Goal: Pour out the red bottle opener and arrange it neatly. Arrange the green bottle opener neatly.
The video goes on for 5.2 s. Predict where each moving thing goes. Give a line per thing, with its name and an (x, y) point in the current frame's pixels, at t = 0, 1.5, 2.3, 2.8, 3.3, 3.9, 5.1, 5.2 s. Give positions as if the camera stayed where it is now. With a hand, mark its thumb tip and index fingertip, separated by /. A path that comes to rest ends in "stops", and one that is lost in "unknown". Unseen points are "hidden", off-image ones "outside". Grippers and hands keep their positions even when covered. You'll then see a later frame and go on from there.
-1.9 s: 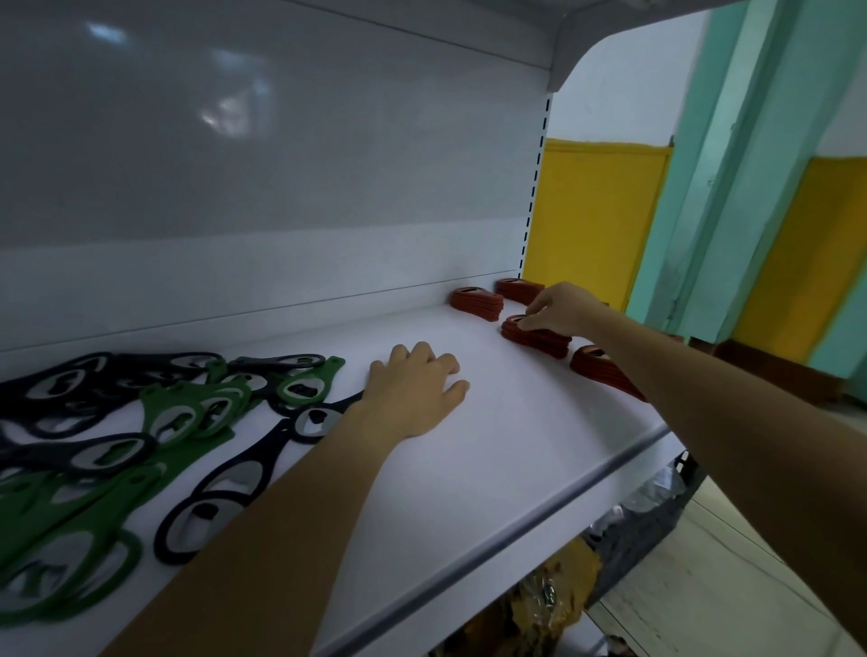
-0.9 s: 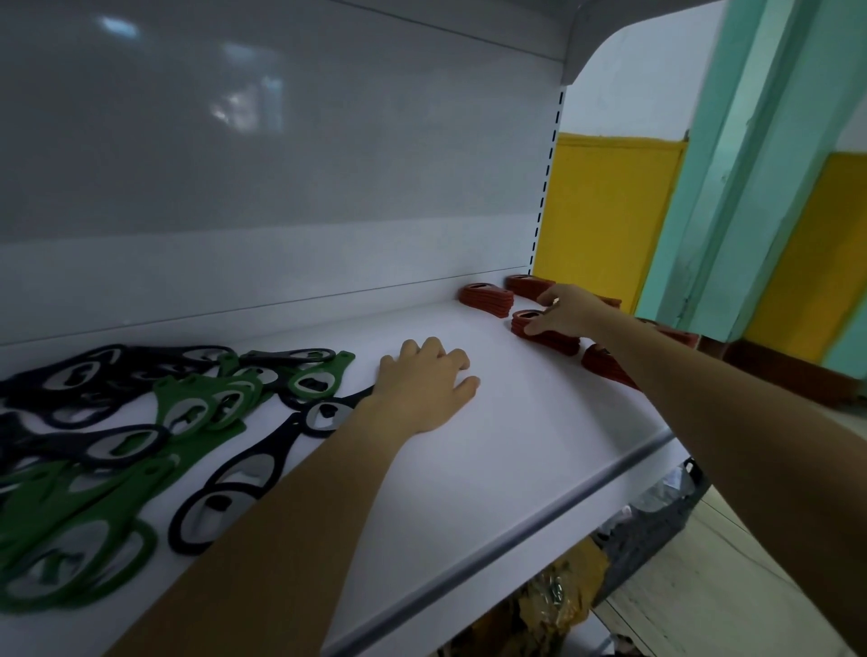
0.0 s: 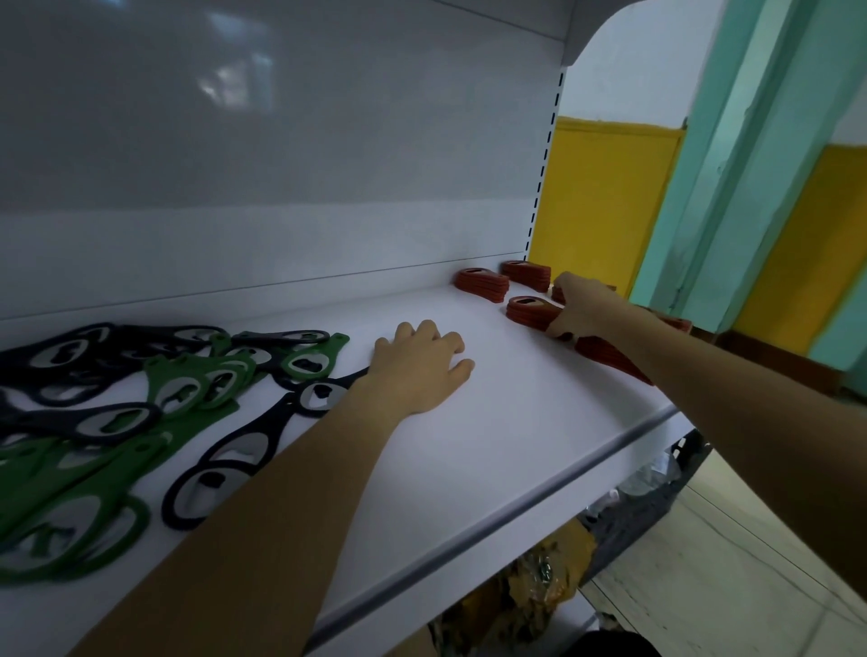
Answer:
stack of red bottle openers: (538, 316) (452, 325) stops
stack of green bottle openers: hidden (183, 373) (129, 362) (100, 392) outside (33, 355) (5, 375) (3, 359)
left hand: (469, 354)/(460, 338) (130, 360)/(176, 349) (72, 392)/(60, 405) (107, 395)/(96, 363) (4, 313)/(35, 313) (17, 287)/(109, 317) (47, 310)/(69, 261) (8, 293)/(11, 247)
right hand: (548, 331)/(559, 290) (189, 357)/(219, 360) (160, 344)/(155, 336) (114, 390)/(88, 349) (181, 438)/(170, 418) (68, 358)/(60, 327) outside/(41, 240) (31, 369)/(70, 269)

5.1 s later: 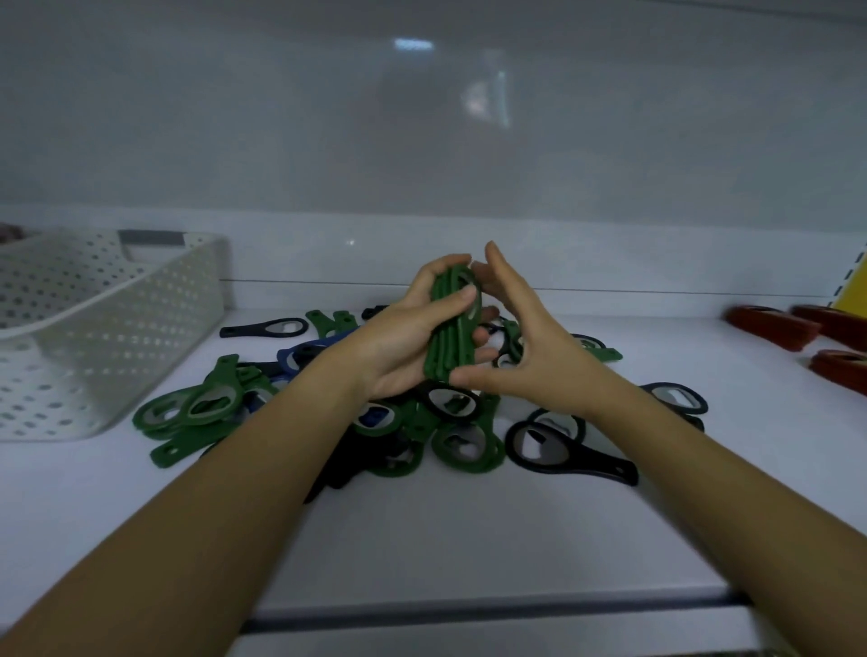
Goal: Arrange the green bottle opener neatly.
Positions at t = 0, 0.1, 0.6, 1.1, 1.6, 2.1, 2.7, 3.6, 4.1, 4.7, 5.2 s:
stack of green bottle openers: (451, 325) (432, 314) (390, 307) (422, 307) (408, 312) (425, 316) (443, 333) (458, 287) (706, 301) (712, 322) (712, 325)
left hand: (475, 287)/(484, 255) (447, 271)/(449, 241) (383, 262)/(390, 237) (434, 270)/(432, 239) (418, 274)/(422, 244) (442, 272)/(440, 243) (479, 321)/(491, 270) (479, 260)/(476, 219) (668, 277)/(651, 261) (684, 363)/(675, 354) (682, 363)/(675, 353)
right hand: (452, 366)/(483, 239) (468, 325)/(477, 260) (458, 363)/(456, 364) (452, 341)/(446, 315) (494, 426)/(469, 392) (504, 294)/(501, 275) (481, 328)/(471, 311) (448, 339)/(495, 325) (700, 344)/(741, 336) (744, 338)/(737, 330) (732, 335)/(745, 325)

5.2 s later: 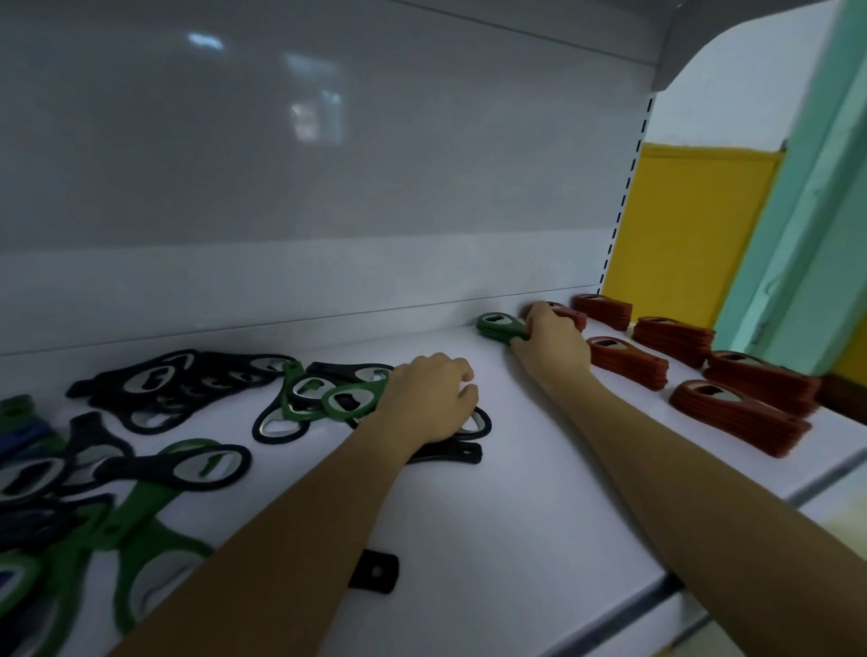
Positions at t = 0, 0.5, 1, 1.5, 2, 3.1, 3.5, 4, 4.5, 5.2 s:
stack of green bottle openers: (349, 401) (349, 401) (349, 401) (349, 401) (349, 401) (351, 401) (199, 344) (52, 362) (102, 389) (65, 394)
left hand: (472, 378)/(470, 366) (471, 379)/(470, 369) (470, 378)/(469, 370) (470, 378)/(469, 370) (471, 378)/(470, 369) (327, 408)/(350, 394) (205, 339)/(205, 327) (54, 334)/(75, 328) (124, 351)/(163, 358) (59, 338)/(100, 337)
right hand: (521, 336)/(530, 323) (518, 337)/(530, 333) (523, 324)/(520, 320) (519, 329)/(520, 319) (517, 334)/(524, 318) (373, 399)/(362, 385) (237, 376)/(233, 367) (156, 514)/(120, 492) (119, 424)/(67, 389) (197, 392)/(199, 377)

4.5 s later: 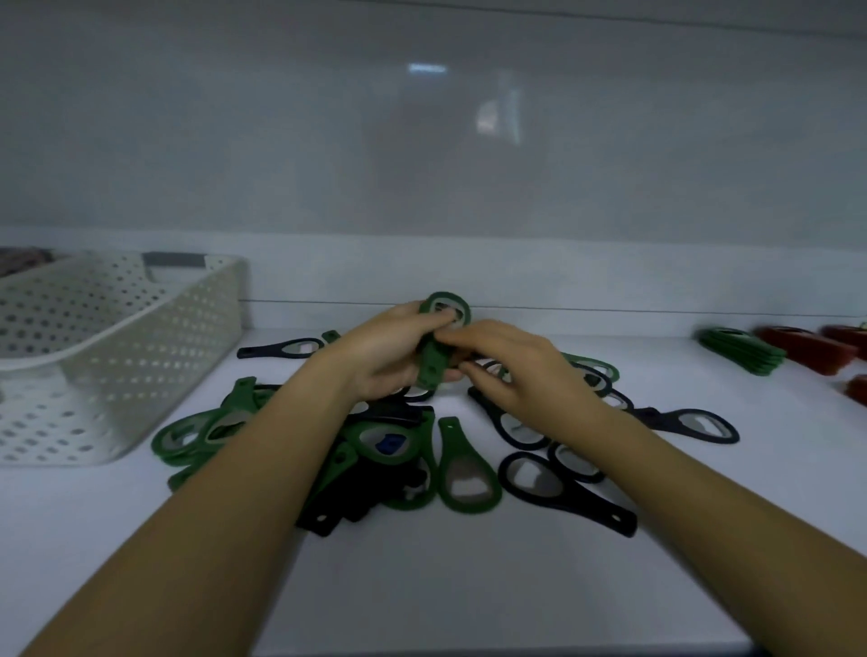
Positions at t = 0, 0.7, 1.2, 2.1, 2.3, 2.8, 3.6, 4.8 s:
stack of green bottle openers: (439, 335) (404, 334) (410, 328) (394, 343) (420, 354) (395, 335) (431, 339) (443, 368)
left hand: (458, 311)/(471, 320) (414, 296)/(430, 299) (419, 310)/(425, 289) (406, 295)/(421, 296) (450, 294)/(473, 319) (416, 308)/(411, 277) (445, 297)/(442, 289) (455, 320)/(466, 303)
right hand: (461, 360)/(433, 330) (497, 349)/(490, 339) (451, 359)/(448, 346) (444, 397)/(428, 391) (478, 335)/(463, 335) (438, 446)/(393, 428) (458, 351)/(452, 329) (563, 315)/(558, 291)

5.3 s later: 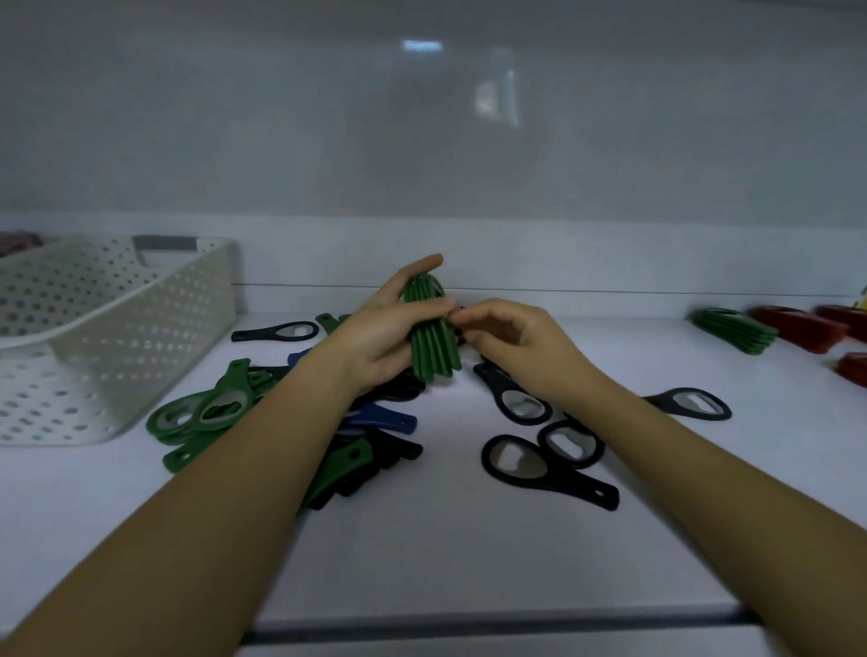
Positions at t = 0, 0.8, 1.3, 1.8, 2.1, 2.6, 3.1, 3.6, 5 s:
stack of green bottle openers: (431, 329) (453, 344) (448, 317) (446, 304) (469, 271) (744, 362) (796, 369) (784, 377) (798, 375)
left hand: (457, 300)/(454, 256) (489, 341)/(495, 283) (471, 291)/(468, 256) (466, 276)/(465, 240) (497, 236)/(493, 200) (786, 311)/(770, 306) (745, 358)/(743, 331) (746, 368)/(744, 343) (633, 297)/(633, 282)
right hand: (465, 333)/(445, 320) (464, 358)/(471, 345) (442, 367)/(476, 340) (442, 344)/(482, 334) (467, 312)/(520, 308) (778, 398)/(862, 394) (860, 404)/outside (842, 404)/(866, 391) (677, 361)/(672, 347)

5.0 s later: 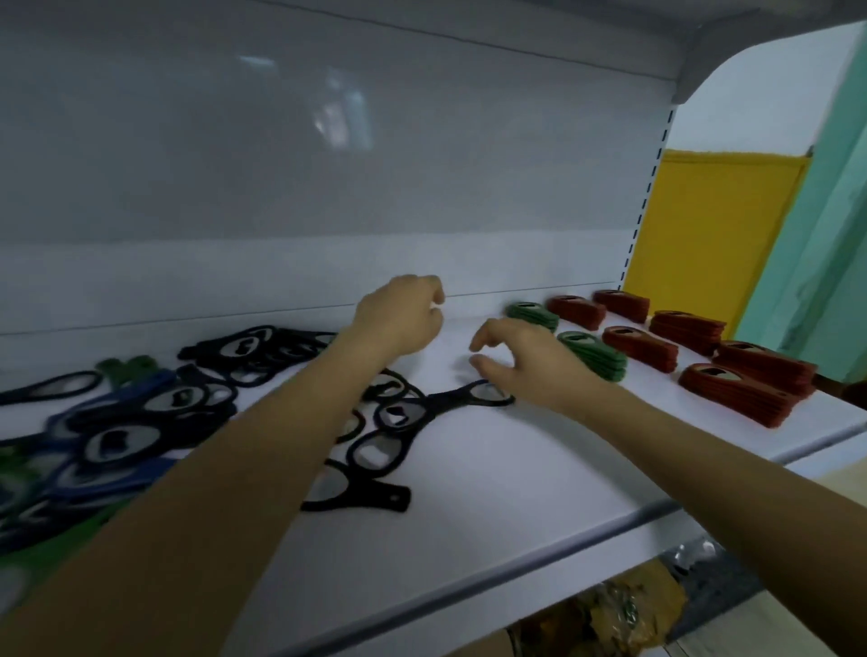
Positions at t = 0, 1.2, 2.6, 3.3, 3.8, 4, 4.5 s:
bunch of green bottle openers: (129, 368) (121, 377) (131, 309) (29, 325) (23, 333) (63, 344) outside
left hand: (434, 302)/(437, 289) (109, 383)/(165, 366) (144, 329)/(155, 319) (60, 335)/(66, 310) (65, 332)/(83, 329) (132, 337)/(155, 346) outside/(16, 298)
right hand: (471, 356)/(470, 344) (338, 336)/(348, 337) (178, 316)/(183, 312) (156, 393)/(144, 386) (154, 343)/(148, 324) (148, 330)/(134, 309) outside

